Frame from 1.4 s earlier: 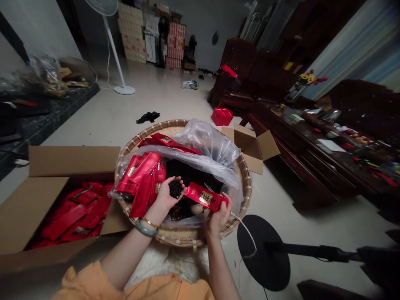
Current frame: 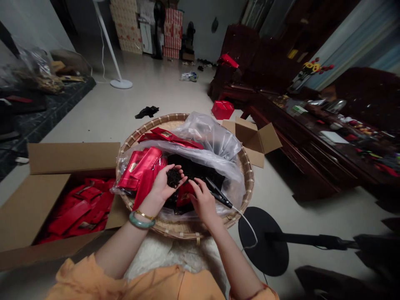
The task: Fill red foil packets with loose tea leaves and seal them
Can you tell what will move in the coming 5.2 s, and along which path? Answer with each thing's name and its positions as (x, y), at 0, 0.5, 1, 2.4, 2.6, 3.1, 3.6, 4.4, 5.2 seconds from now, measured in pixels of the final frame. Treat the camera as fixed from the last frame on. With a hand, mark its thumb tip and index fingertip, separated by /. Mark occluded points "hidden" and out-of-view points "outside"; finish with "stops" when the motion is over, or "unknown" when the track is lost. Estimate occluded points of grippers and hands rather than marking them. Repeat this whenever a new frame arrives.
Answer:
red foil packet: (186, 193) (184, 196) (185, 193) (185, 185) (186, 183) (184, 179) (188, 182) (189, 188) (191, 188)
handful of dark tea leaves: (174, 177) (177, 176) (184, 165) (186, 165) (185, 165) hidden hidden hidden hidden
left hand: (175, 167)/(177, 167) (179, 165)/(181, 165) (183, 154)/(189, 156) (181, 143)/(191, 147) (179, 142)/(190, 144) (190, 186)/(188, 171) (189, 180)/(188, 167) (187, 187)/(187, 185) (187, 188)/(188, 187)
right hand: (193, 194)/(188, 180) (187, 195)/(184, 196) (188, 189)/(180, 188) (189, 173)/(187, 176) (190, 170)/(187, 173) (195, 170)/(191, 170) (197, 175)/(193, 177) (193, 188)/(193, 185) (194, 192)/(195, 188)

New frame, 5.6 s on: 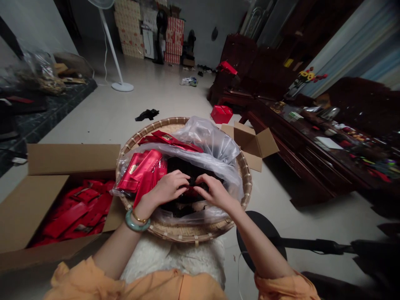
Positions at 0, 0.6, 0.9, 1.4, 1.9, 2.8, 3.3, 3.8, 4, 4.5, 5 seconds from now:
red foil packet: (191, 191) (192, 190) (191, 190) (190, 190) (191, 192) (181, 181) (184, 185) (184, 185) (185, 185) (185, 184) (185, 190)
right hand: (196, 188)/(196, 185) (196, 183)/(191, 183) (195, 184)/(191, 180) (193, 197)/(196, 195) (194, 192)/(196, 193) (197, 189)/(194, 186) (195, 204)/(192, 198) (204, 184)/(204, 182) (196, 180)/(195, 176) (198, 179)/(194, 176) (188, 194)/(191, 180)

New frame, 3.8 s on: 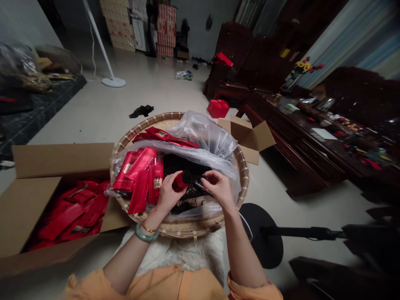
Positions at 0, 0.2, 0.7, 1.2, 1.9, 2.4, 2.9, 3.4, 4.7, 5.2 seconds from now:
red foil packet: (181, 182) (181, 182) (181, 181) (181, 187) (182, 191) (184, 191) (185, 191) (185, 195) (199, 199) (200, 202)
left hand: (185, 186)/(182, 172) (186, 186)/(183, 172) (186, 185)/(181, 171) (186, 188)/(176, 172) (185, 178)/(183, 174) (186, 178)/(183, 173) (188, 178)/(188, 177) (194, 186)/(194, 182) unknown
right hand: (200, 180)/(200, 178) (191, 176)/(191, 172) (194, 176)/(190, 173) (184, 191)/(186, 177) (191, 178)/(190, 176) (191, 177)/(190, 175) (190, 178)/(190, 181) (190, 177)/(190, 180) (208, 183)/(208, 188) (209, 186)/(209, 191)

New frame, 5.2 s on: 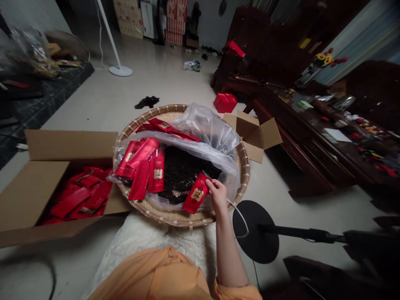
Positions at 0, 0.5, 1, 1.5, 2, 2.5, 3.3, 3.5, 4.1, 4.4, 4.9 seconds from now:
red foil packet: (197, 194) (193, 201) (193, 198) (184, 192) (182, 189) (182, 186) (178, 193) (178, 190) (177, 184) (176, 182) (175, 180)
black handheld heat sealer: (208, 177) (208, 177) (208, 177) (208, 177) (208, 177) (207, 181) (193, 176) (194, 172) (194, 169) (195, 166) (194, 163)
right hand: (207, 180)/(206, 185) (207, 186)/(205, 190) (205, 184)/(203, 188) (192, 178)/(192, 179) (199, 173)/(197, 171) (207, 186)/(209, 173) (194, 182)/(191, 173) (193, 178)/(190, 170) (191, 171)/(188, 166) (191, 169)/(188, 163) (192, 167)/(189, 162)

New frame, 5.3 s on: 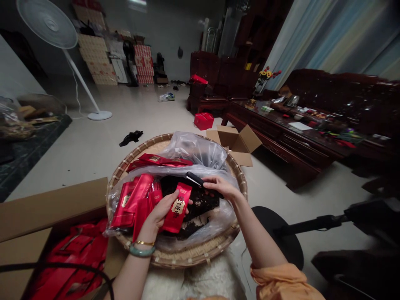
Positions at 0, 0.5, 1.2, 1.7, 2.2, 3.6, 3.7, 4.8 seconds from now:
red foil packet: (177, 208) (179, 210) (177, 207) (183, 205) (187, 213) (161, 161) stops
red foil packet: (156, 195) (156, 195) (156, 195) (156, 195) (156, 195) (156, 195) (156, 211) (176, 208)
black handheld heat sealer: (201, 182) (194, 191) (202, 192) (214, 200) (222, 204) stops
left hand: (181, 190)/(190, 201) (182, 186)/(186, 186) (183, 189)/(182, 187) (180, 184)/(180, 189) (181, 187)/(186, 193) (154, 200)/(152, 189) (155, 200)/(154, 189) (175, 197)/(171, 195)
right hand: (201, 186)/(196, 183) (193, 193)/(190, 189) (204, 197)/(200, 189) (219, 207)/(215, 193) (189, 186)/(191, 189) (161, 212)/(165, 194) (161, 210)/(165, 195) (181, 197)/(179, 184)

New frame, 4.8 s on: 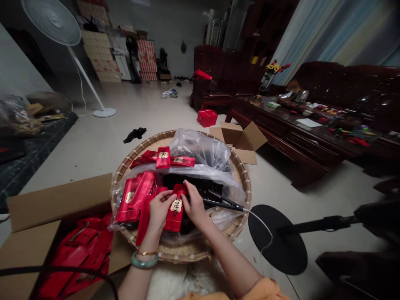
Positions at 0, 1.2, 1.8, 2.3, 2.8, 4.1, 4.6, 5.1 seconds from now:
red foil packet: (176, 208) (175, 209) (176, 209) (184, 207) (192, 202) (173, 200) (169, 199) (177, 201)
left hand: (177, 194)/(173, 191) (181, 195)/(180, 195) (182, 196)/(181, 197) (187, 198)/(188, 201) (188, 210)/(193, 193) (177, 197)/(167, 183) (175, 197)/(163, 188) (172, 192)/(172, 190)
right hand: (183, 195)/(181, 181) (185, 196)/(184, 199) (185, 201)/(183, 201) (181, 212)/(192, 219) (195, 192)/(188, 205) (182, 210)/(180, 187) (191, 192)/(193, 184) (200, 184)/(195, 186)

